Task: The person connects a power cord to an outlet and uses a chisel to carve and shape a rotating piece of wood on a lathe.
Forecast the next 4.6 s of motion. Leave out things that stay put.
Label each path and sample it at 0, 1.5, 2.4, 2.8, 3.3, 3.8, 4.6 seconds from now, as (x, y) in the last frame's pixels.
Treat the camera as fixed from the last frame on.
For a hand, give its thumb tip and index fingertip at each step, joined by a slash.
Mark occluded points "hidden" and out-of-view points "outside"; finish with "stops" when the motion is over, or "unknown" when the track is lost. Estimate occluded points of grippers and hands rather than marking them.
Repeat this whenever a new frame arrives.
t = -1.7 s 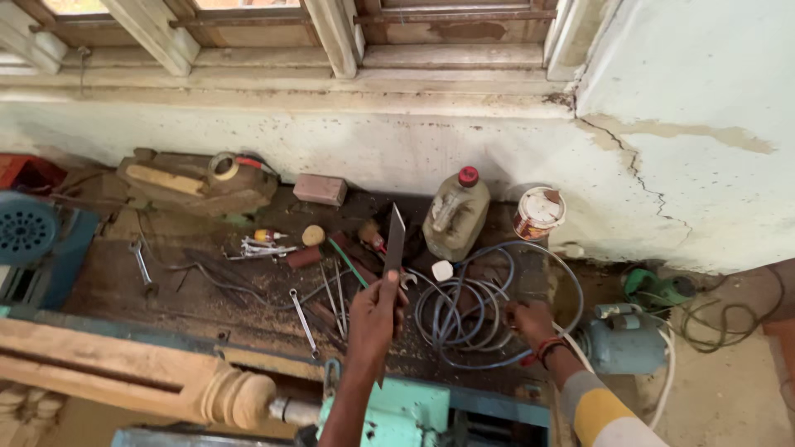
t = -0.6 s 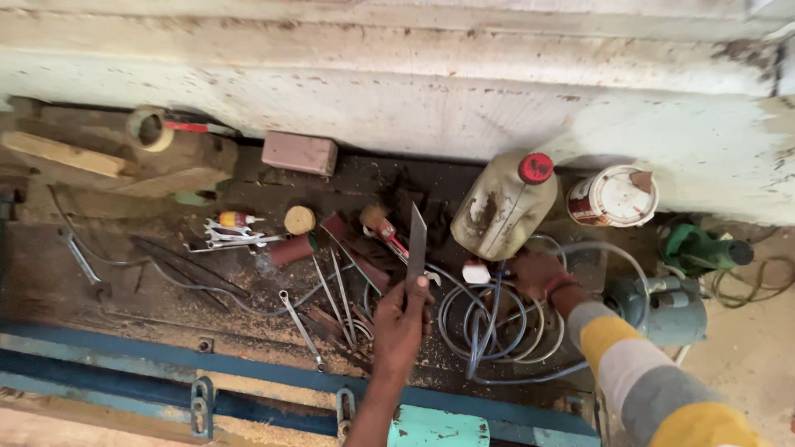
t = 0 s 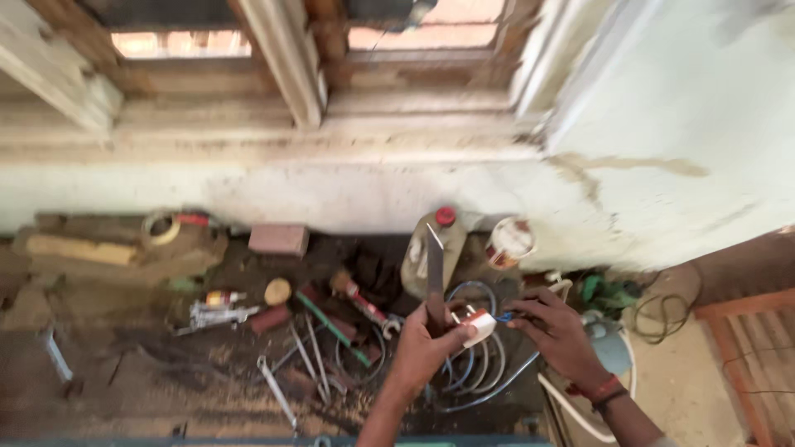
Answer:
flat steel chisel: (436, 304) (667, 246) (592, 182) (612, 184) (636, 184) (701, 186) (623, 208)
white and orange plug with grey cord: (476, 325) outside outside outside outside outside outside
left hand: (470, 329)/(451, 324) (729, 296)/(677, 290) (616, 193)/(600, 211) (644, 198)/(622, 223) (665, 202)/(631, 228) (733, 192)/(693, 223) (635, 216)/(619, 255)
right hand: (513, 326)/(510, 306) (723, 327)/(780, 254) outside outside outside outside outside

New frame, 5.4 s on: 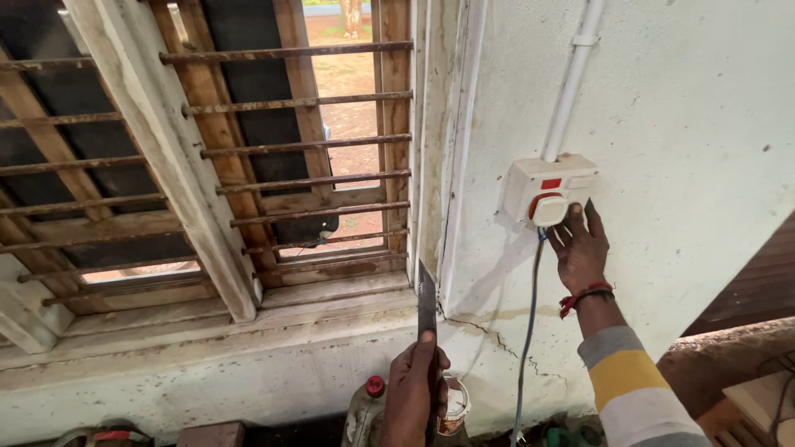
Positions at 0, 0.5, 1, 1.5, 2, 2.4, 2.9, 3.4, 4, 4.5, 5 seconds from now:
flat steel chisel: (427, 341) (431, 343) (390, 340) outside outside outside outside outside outside outside outside
left hand: (427, 333)/(442, 365) (432, 330)/(445, 351) (399, 336)/(411, 346) outside outside outside outside outside outside outside outside
right hand: (577, 207)/(584, 199) (571, 216)/(576, 214) (435, 330)/(419, 325) outside outside outside outside outside outside outside outside

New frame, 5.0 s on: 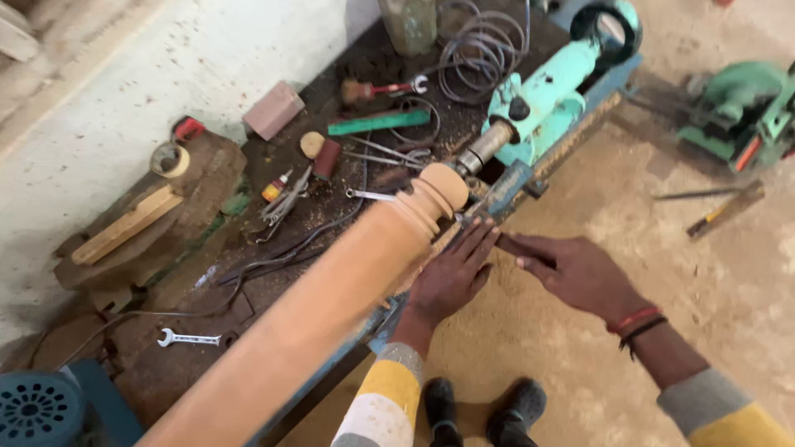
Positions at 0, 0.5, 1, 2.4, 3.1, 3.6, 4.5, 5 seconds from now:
flat steel chisel: (499, 241) (506, 239) (510, 236) (516, 234) (510, 235) (507, 233) (515, 237) (512, 244)
left hand: (489, 270)/(493, 228) (483, 260)/(495, 226) (468, 259)/(495, 222) (474, 261)/(498, 224) (474, 258)/(497, 223) (471, 260)/(493, 223) (479, 267)/(498, 225) (480, 262)/(497, 226)
right hand: (517, 261)/(512, 237) (524, 257)/(509, 232) (527, 252)/(508, 227) (529, 250)/(515, 228) (524, 253)/(506, 222) (519, 251)/(507, 225) (528, 259)/(517, 231) (525, 264)/(514, 231)

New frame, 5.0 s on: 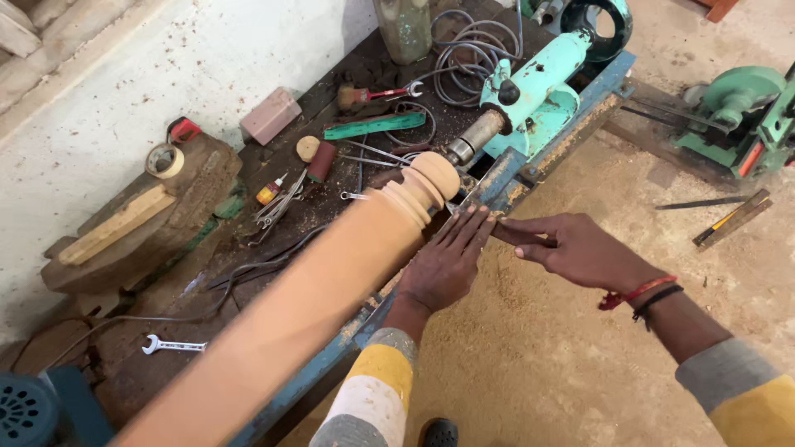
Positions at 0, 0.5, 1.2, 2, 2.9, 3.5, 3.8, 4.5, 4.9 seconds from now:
flat steel chisel: (502, 232) (500, 228) (495, 237) (480, 260) (467, 266) (470, 264) (475, 259) (484, 253) (490, 246)
left hand: (471, 254)/(486, 215) (471, 254)/(485, 209) (473, 252)/(485, 213) (470, 264)/(478, 233) (456, 266)/(470, 233) (460, 263)/(472, 232) (461, 264)/(473, 233) (464, 265)/(476, 230) (466, 262)/(479, 225)
right hand: (516, 250)/(503, 219) (511, 249)/(504, 220) (504, 257)/(494, 225) (487, 281)/(479, 244) (466, 287)/(466, 243) (478, 283)/(474, 244) (483, 283)/(480, 245) (489, 274)/(480, 234) (501, 267)/(485, 229)

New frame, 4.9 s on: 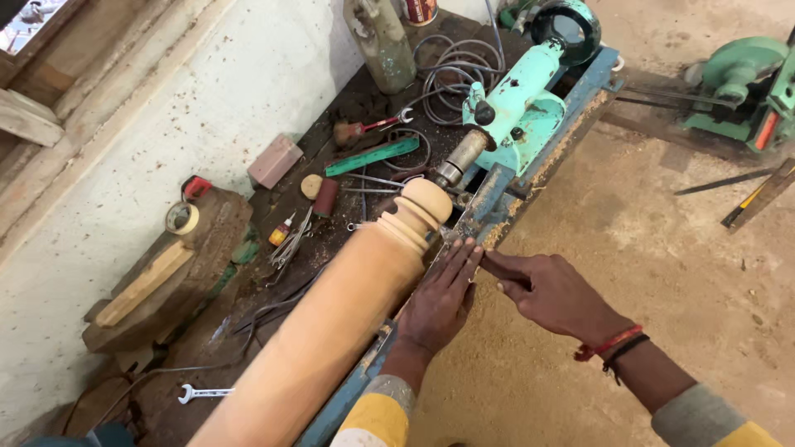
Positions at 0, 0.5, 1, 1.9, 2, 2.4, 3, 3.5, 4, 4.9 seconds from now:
flat steel chisel: (492, 266) (498, 252) (501, 245) (508, 252) (516, 259) (552, 292) (625, 275) (527, 287) (514, 292) (496, 263)
left hand: (471, 284)/(478, 247) (475, 288)/(484, 243) (476, 288)/(483, 240) (481, 293)/(488, 246) (485, 298)/(490, 246) (491, 307)/(488, 250) (491, 309)/(483, 256) (494, 308)/(483, 244) (485, 303)/(485, 246) (481, 303)/(481, 239)
right hand: (505, 287)/(485, 249) (515, 272)/(491, 239) (518, 262)/(495, 234) (527, 280)/(506, 239) (537, 291)/(526, 250) (564, 280)/(529, 273) (612, 285)/(590, 253) (510, 279)/(507, 254) (494, 262)/(484, 277) (494, 271)/(489, 243)

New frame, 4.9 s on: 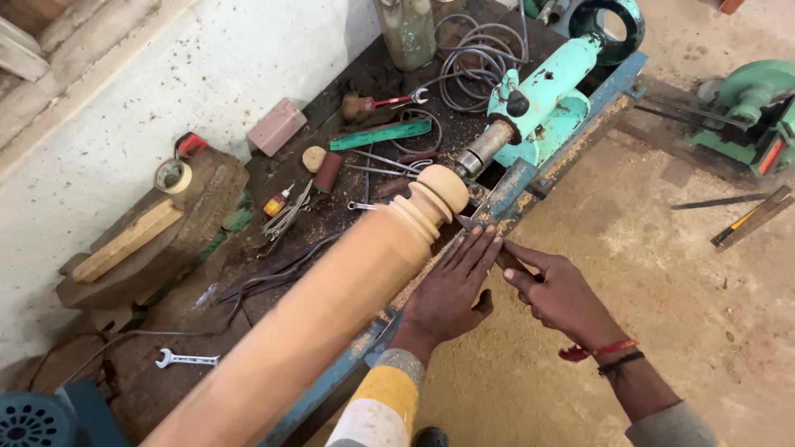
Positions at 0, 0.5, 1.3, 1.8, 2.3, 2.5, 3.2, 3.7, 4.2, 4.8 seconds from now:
flat steel chisel: (507, 262) (507, 251) (515, 235) (523, 234) (517, 222) (515, 220) (517, 217) (514, 217) (515, 217) (514, 233)
left hand: (485, 300)/(495, 236) (484, 292)/(494, 227) (492, 286)/(495, 216) (496, 278)/(506, 214) (493, 266)/(501, 206) (493, 265)/(501, 204) (493, 263)/(501, 201) (493, 260)/(502, 201) (493, 264)/(500, 204) (500, 263)/(499, 212)
right hand: (505, 270)/(501, 240) (506, 260)/(500, 239) (516, 245)/(508, 224) (531, 258)/(511, 208) (521, 236)/(507, 204) (523, 233)/(505, 202) (528, 230)/(506, 202) (521, 229)/(506, 201) (526, 230)/(508, 203) (520, 248)/(503, 213)

